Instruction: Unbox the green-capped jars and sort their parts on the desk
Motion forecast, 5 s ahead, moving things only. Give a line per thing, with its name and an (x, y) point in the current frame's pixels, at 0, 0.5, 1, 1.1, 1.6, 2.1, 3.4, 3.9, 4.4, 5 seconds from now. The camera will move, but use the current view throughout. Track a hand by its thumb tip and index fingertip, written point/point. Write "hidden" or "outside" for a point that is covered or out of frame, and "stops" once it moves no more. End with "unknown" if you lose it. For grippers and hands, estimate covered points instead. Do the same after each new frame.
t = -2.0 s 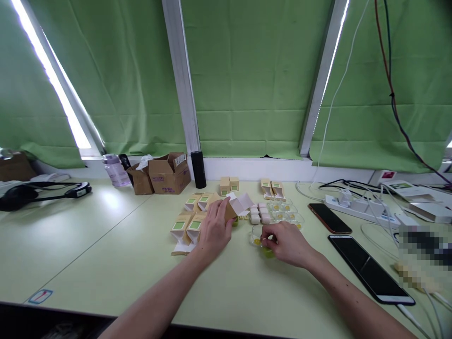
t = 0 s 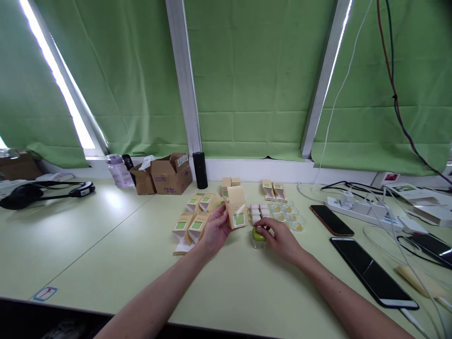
small tan carton with green label: (237, 209) (239, 208) (247, 206) (249, 206) (253, 207) stops
left hand: (229, 211)/(232, 203) (232, 209)/(240, 203) (241, 202)/(243, 194) (240, 203)/(241, 196) (252, 220)/(248, 200) (251, 221)/(247, 201) (247, 227)/(246, 201) (251, 219)/(245, 206) (245, 216)/(247, 207) (253, 218)/(245, 205)
right hand: (259, 228)/(256, 230) (262, 218)/(257, 218) (254, 202)/(249, 207) (255, 203)/(251, 208) (260, 206)/(255, 212) (255, 212)/(252, 209) (258, 209)/(254, 214) (260, 209)/(256, 212) (260, 210)/(257, 206) (260, 209)/(251, 210)

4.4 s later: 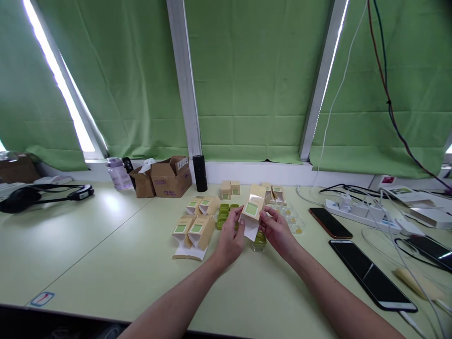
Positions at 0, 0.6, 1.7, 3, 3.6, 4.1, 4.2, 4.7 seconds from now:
small tan carton with green label: (254, 208) (253, 209) (259, 213) (258, 216) (239, 200) (250, 188) stops
left hand: (245, 219)/(247, 210) (253, 221)/(244, 208) (248, 218)/(248, 214) (241, 222)/(244, 230) (235, 203)/(228, 209) (234, 203)/(231, 206) (237, 204)/(233, 207) (240, 207)/(236, 209)
right hand: (260, 212)/(257, 209) (260, 212)/(251, 213) (260, 210)/(256, 211) (261, 213)/(258, 207) (248, 218)/(249, 218) (257, 190)/(257, 197) (256, 190)/(257, 196) (256, 198)/(256, 196)

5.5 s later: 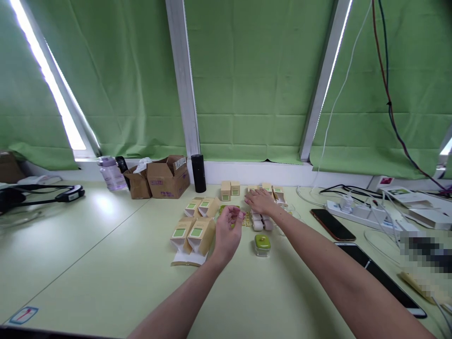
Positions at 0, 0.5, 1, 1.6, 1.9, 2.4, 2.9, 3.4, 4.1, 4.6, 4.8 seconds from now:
green jar cap with gold clasp: (262, 242) (262, 242) (262, 242) (262, 238) (259, 223) (261, 225) (258, 228) (264, 224) (255, 226) (240, 213) (239, 212)
clear jar body with yellow sticker: (262, 251) (262, 251) (262, 251) (261, 248) (262, 232) (266, 231) (263, 231) (265, 233) (265, 229) (264, 224) (271, 221)
white jar insert: hidden hidden hidden hidden hidden hidden hidden hidden (260, 227) (245, 214) (244, 213)
left hand: (245, 211)/(241, 213) (245, 212)/(242, 213) (251, 224)/(250, 220) (260, 246)/(264, 233) (257, 231)/(259, 216) (256, 224)/(258, 216) (255, 219)/(255, 218) (253, 217)/(254, 216) (251, 218)/(250, 220) (237, 206)/(234, 209) (235, 205)/(233, 209)
right hand: (246, 199)/(246, 198) (248, 199)/(251, 197) (258, 194)/(255, 195) (271, 219)/(269, 216) (269, 216)/(262, 223) (267, 219)/(259, 224) (265, 220)/(255, 228) (270, 215)/(256, 225) (260, 233)/(265, 222) (270, 221)/(265, 212) (277, 214)/(274, 206)

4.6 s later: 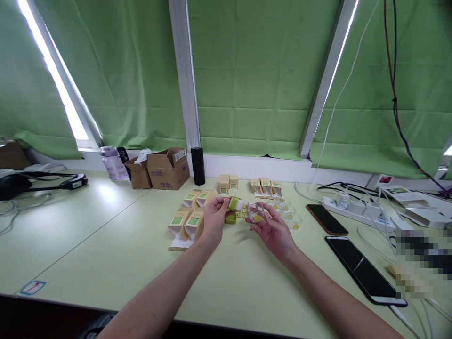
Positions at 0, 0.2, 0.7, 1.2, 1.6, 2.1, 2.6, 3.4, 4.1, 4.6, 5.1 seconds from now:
green jar cap with gold clasp: (234, 203) (233, 203) (233, 203) (234, 203) (234, 203) (234, 204) (238, 212) (252, 210) (248, 213) (250, 210) (254, 211)
clear jar body with yellow sticker: (256, 214) (261, 211) (278, 207) (301, 233) stops
white jar insert: (239, 205) (238, 204) (238, 205) (239, 205) (239, 205) (240, 205) (243, 213) (249, 213) (255, 213) (252, 214) (251, 213)
left hand: (232, 197)/(229, 201) (230, 196)/(229, 201) (231, 197)/(229, 201) (232, 197)/(229, 201) (232, 197)/(229, 202) (234, 199)/(230, 203) (236, 209)/(231, 213) (236, 202)/(237, 211) (241, 207)/(240, 207) (248, 215)/(247, 207) (249, 213)/(248, 207)
right hand: (263, 212)/(259, 204) (270, 206)/(268, 198) (286, 205)/(292, 209) (308, 233)/(303, 239) (308, 235)/(304, 239) (295, 219)/(286, 210) (250, 219)/(240, 208) (257, 213)/(252, 209) (254, 212)/(252, 210) (251, 218)/(252, 207) (253, 218)/(254, 205)

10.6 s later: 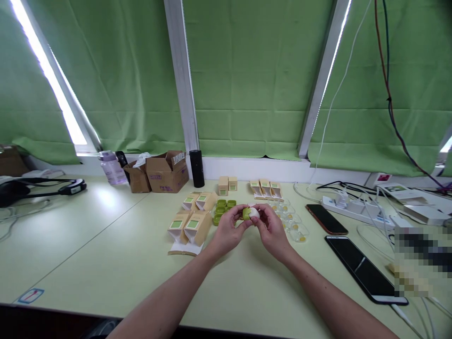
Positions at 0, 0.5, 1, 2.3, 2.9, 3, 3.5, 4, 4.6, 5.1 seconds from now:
green jar cap with gold clasp: (246, 214) (245, 212) (238, 207) (238, 208) (238, 208) (238, 208) (241, 210) (249, 214) (254, 217) (254, 220)
white jar insert: (254, 214) (261, 207) (262, 207) (266, 224) stops
left hand: (254, 220)/(251, 209) (249, 217)/(245, 204) (240, 210)/(236, 199) (240, 211)/(236, 199) (241, 211)/(236, 200) (241, 212)/(237, 200) (246, 216)/(239, 203) (256, 227)/(240, 210) (253, 224)/(242, 207) (247, 218)/(245, 209)
right hand: (253, 217)/(251, 210) (267, 204)/(258, 206) (266, 207)/(260, 201) (278, 228)/(265, 221) (275, 229)/(266, 222) (275, 229)/(265, 223) (267, 218)/(262, 211) (252, 224)/(254, 209) (256, 226)/(257, 211) (254, 227)/(256, 213)

